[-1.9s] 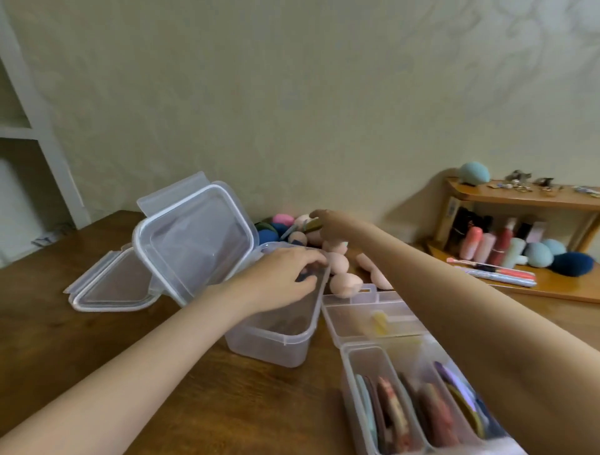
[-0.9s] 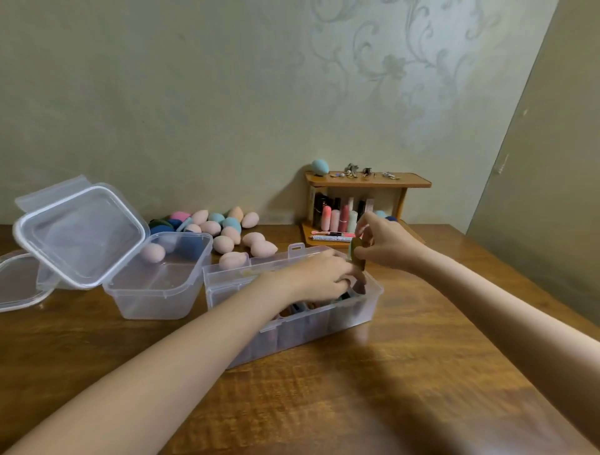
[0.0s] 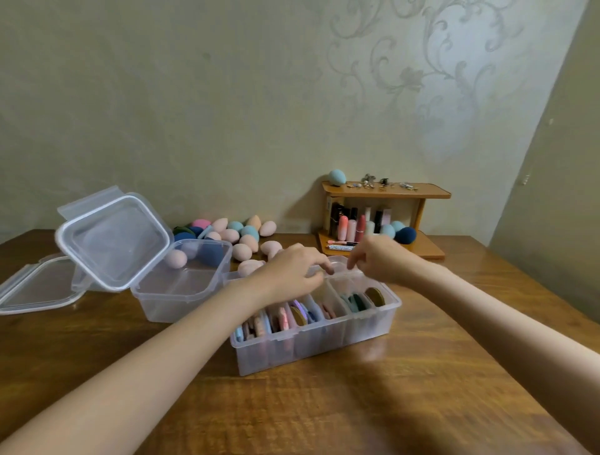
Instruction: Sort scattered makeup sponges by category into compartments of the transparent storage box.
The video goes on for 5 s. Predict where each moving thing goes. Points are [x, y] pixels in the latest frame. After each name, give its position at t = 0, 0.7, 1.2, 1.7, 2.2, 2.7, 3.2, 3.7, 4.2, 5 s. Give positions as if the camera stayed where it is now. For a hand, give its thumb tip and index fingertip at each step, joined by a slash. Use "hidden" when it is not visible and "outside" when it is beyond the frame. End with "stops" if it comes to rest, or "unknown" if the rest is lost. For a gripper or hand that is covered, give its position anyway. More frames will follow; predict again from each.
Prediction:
gray-blue round flat puff: hidden [202, 232] [297, 231] [375, 268] [371, 293] [377, 294] [377, 294] [377, 294] [377, 294] hidden
dark green round flat puff: [182, 231] [182, 231] [182, 231] [182, 231] [182, 231] [182, 231] [177, 227] [267, 225] [310, 248] [380, 260]
left hand: [323, 270]/[336, 269] [220, 254]/[231, 245] [289, 266]/[300, 265] [365, 293]/[378, 287] [362, 294]/[365, 295] [255, 248]/[264, 241] [196, 256]/[208, 245] [244, 251]/[252, 248] [293, 267]/[307, 263] [366, 291]/[377, 286]
right hand: [353, 261]/[344, 266] [210, 228]/[203, 223] [295, 219]/[294, 215] [365, 259]/[363, 245] [364, 276]/[369, 284] [275, 223]/[270, 230] [176, 226]/[182, 235] [271, 219]/[268, 213] [314, 243]/[315, 236] [374, 252]/[374, 236]

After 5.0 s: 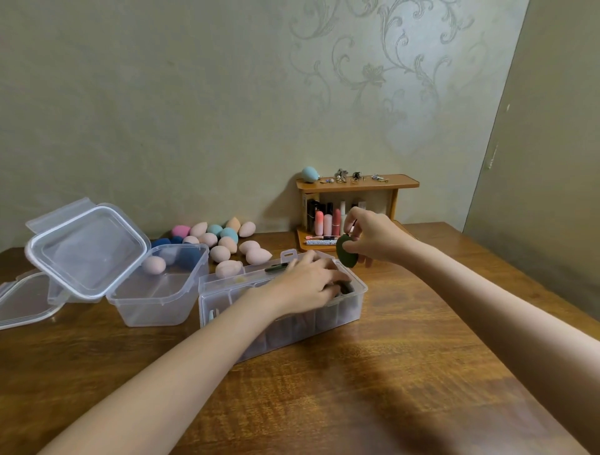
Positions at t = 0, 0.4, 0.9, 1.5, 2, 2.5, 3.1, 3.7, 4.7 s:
dark green round flat puff: [347, 250] [345, 272] [354, 285] [350, 287] stops
dark green round flat puff: [276, 267] [276, 267] [276, 267] [276, 267] [276, 255] [277, 245] [305, 274] [306, 298] hidden
left hand: [336, 281]/[349, 276] [327, 282]/[338, 280] [343, 283]/[337, 279] [340, 275]/[336, 268] [270, 274]/[284, 280] [285, 279]/[298, 276] [299, 298]/[306, 299] [295, 297]/[301, 297] [294, 288]/[299, 288]
right hand: [342, 243]/[342, 228] [337, 271]/[339, 262] [347, 277]/[342, 281] [341, 279]/[324, 277] [268, 265]/[272, 267] [276, 227]/[286, 234] [297, 266]/[294, 251] [293, 285]/[293, 284] [298, 290]/[284, 282]

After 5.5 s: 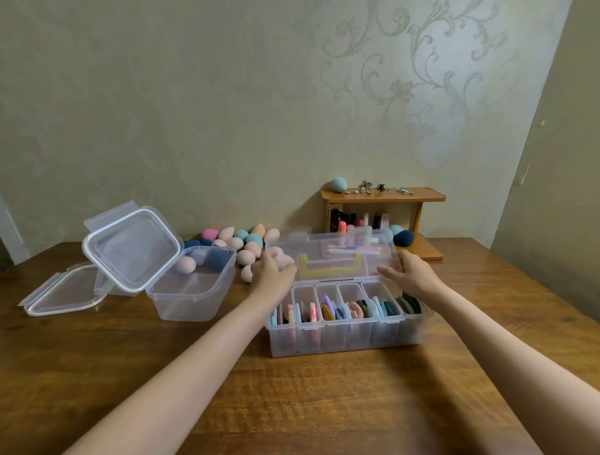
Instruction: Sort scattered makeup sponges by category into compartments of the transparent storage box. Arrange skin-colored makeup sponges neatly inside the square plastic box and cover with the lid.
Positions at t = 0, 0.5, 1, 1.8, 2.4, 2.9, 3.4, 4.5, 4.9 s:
clear compartment storage box with yellow handle: [342, 310] [349, 303] [348, 296] [414, 283] stops
square clear plastic box with hinged lid: [192, 285] [192, 285] [192, 285] [184, 285] [186, 306] [193, 317] stops
skin-colored teardrop makeup sponge: [248, 273] [248, 273] [248, 273] [248, 273] [243, 251] [177, 295] [164, 306] [163, 316] [158, 318]
skin-colored teardrop makeup sponge: [285, 262] [285, 262] [285, 262] [285, 262] [285, 262] [285, 262] [285, 262] [193, 301] [178, 308]
left hand: [296, 260]/[272, 241] [305, 259]/[310, 261] [326, 301]/[329, 270] [237, 273]/[237, 255] [149, 287]/[155, 273] [154, 282]/[155, 269] [171, 302]/[181, 272] [163, 305]/[184, 279] [160, 306]/[187, 272]
right hand: [379, 266]/[385, 261] [361, 278]/[363, 275] [367, 298]/[356, 275] [272, 284]/[264, 260] [235, 249]/[245, 238] [174, 306]/[169, 291] [175, 306]/[173, 292] [196, 310]/[196, 298] [182, 308]/[181, 299]

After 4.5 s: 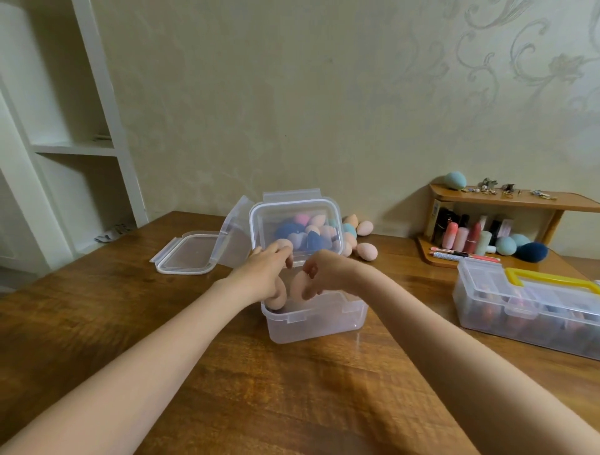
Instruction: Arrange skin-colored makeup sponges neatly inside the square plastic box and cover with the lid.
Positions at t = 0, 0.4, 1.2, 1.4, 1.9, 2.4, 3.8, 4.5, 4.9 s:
skin-colored teardrop makeup sponge: [301, 286] [288, 291] [288, 286] [288, 286] [287, 286] [287, 286] [288, 289] [289, 289] hidden
skin-colored teardrop makeup sponge: [367, 251] [367, 251] [369, 249] [367, 228] [304, 275] [306, 282] [305, 280] [306, 277] hidden
skin-colored teardrop makeup sponge: [345, 249] [345, 249] [345, 249] [345, 249] [345, 249] hidden [321, 272] [299, 260] [299, 260]
skin-colored teardrop makeup sponge: [351, 240] [351, 240] [351, 240] [351, 240] [351, 240] [351, 240] [351, 240] [335, 207] [299, 285]
left hand: [274, 285]/[293, 262] [271, 286]/[295, 256] [281, 271]/[299, 256] [280, 272]/[300, 253] [281, 270]/[300, 240] [283, 269]/[307, 255] [275, 275]/[320, 261] [284, 272]/[322, 263] [293, 276]/[311, 257]
right hand: [304, 295]/[301, 283] [289, 290]/[293, 283] [366, 258]/[369, 260] [358, 225]/[375, 223] [304, 272]/[315, 279] [321, 239]/[328, 244] [332, 269]/[335, 276] [327, 217]/[327, 211] [302, 284]/[295, 283]

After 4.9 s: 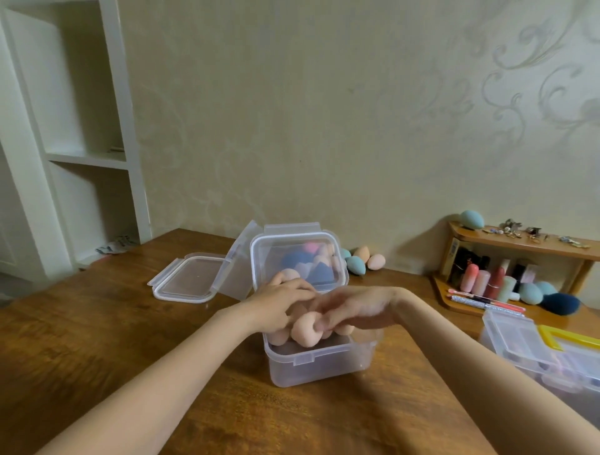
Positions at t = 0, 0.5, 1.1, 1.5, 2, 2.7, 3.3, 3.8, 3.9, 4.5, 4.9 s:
square clear plastic box with hinged lid: [321, 347] [317, 343] [316, 345] [301, 336] [301, 330] stops
skin-colored teardrop makeup sponge: [278, 335] [270, 330] [260, 325] [253, 322] [253, 322] [253, 322] [253, 322] [253, 322] [253, 322] hidden hidden
skin-colored teardrop makeup sponge: hidden hidden hidden [269, 325] [269, 325] hidden hidden [286, 305] [286, 305] hidden hidden
skin-colored teardrop makeup sponge: [307, 328] [291, 335] [283, 344] [262, 347] [250, 348] [262, 346] [271, 336] stops
skin-colored teardrop makeup sponge: [289, 276] [289, 276] [289, 276] [289, 276] [288, 292] [288, 327] [295, 330] stops
skin-colored teardrop makeup sponge: hidden [337, 263] [337, 263] [337, 263] [337, 263] [337, 263] [337, 263] [344, 263] [345, 263] [323, 313] [314, 325]
left hand: [300, 314]/[321, 293] [289, 319]/[312, 293] [288, 333]/[307, 303] [267, 331]/[284, 303] [258, 332]/[275, 305] [274, 329]/[290, 301] [292, 317]/[302, 297] [297, 316]/[300, 302] [297, 316]/[299, 302] [293, 318]/[304, 292] [288, 316]/[319, 283]
right hand: [311, 328]/[303, 325] [297, 344]/[278, 321] [286, 344]/[291, 337] [333, 259]/[321, 269] [308, 278]/[308, 282] [286, 331]/[286, 323] [284, 312]/[300, 303] [341, 277]/[333, 259] [341, 277]/[333, 262] [310, 296]/[322, 291] [312, 318]/[312, 317]

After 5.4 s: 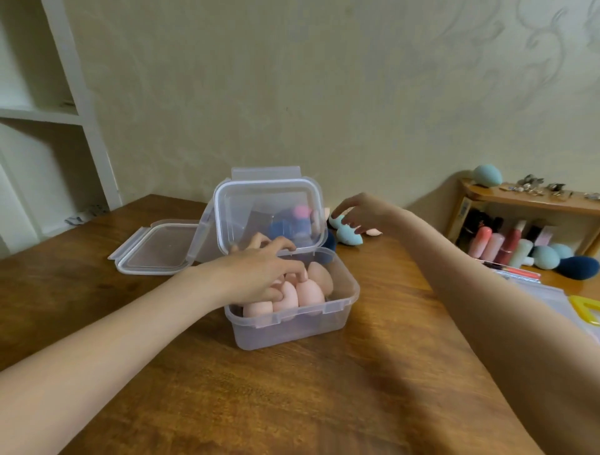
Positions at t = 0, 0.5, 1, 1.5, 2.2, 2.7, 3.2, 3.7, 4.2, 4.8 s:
skin-colored teardrop makeup sponge: hidden [348, 200] [328, 284] [331, 303] [329, 296] stops
skin-colored teardrop makeup sponge: [319, 217] [319, 217] [319, 217] [319, 217] [319, 217] [322, 201] [325, 180] [266, 292] [259, 294] [253, 305]
left hand: [283, 291]/[306, 275] [280, 291]/[301, 277] [274, 287]/[308, 268] [273, 290]/[308, 281] [280, 291]/[312, 282] [281, 288]/[309, 279] [279, 288]/[309, 274] [257, 288]/[274, 275] [256, 273]/[252, 278] [246, 280]/[251, 276]
right hand: [341, 219]/[329, 223] [336, 196]/[351, 198] [322, 275]/[330, 279] [314, 281]/[309, 274] [349, 216]/[333, 211] [314, 218]/[314, 215] [316, 196]/[320, 189] [262, 284]/[260, 289] [265, 303]/[251, 290] [265, 303]/[247, 288]

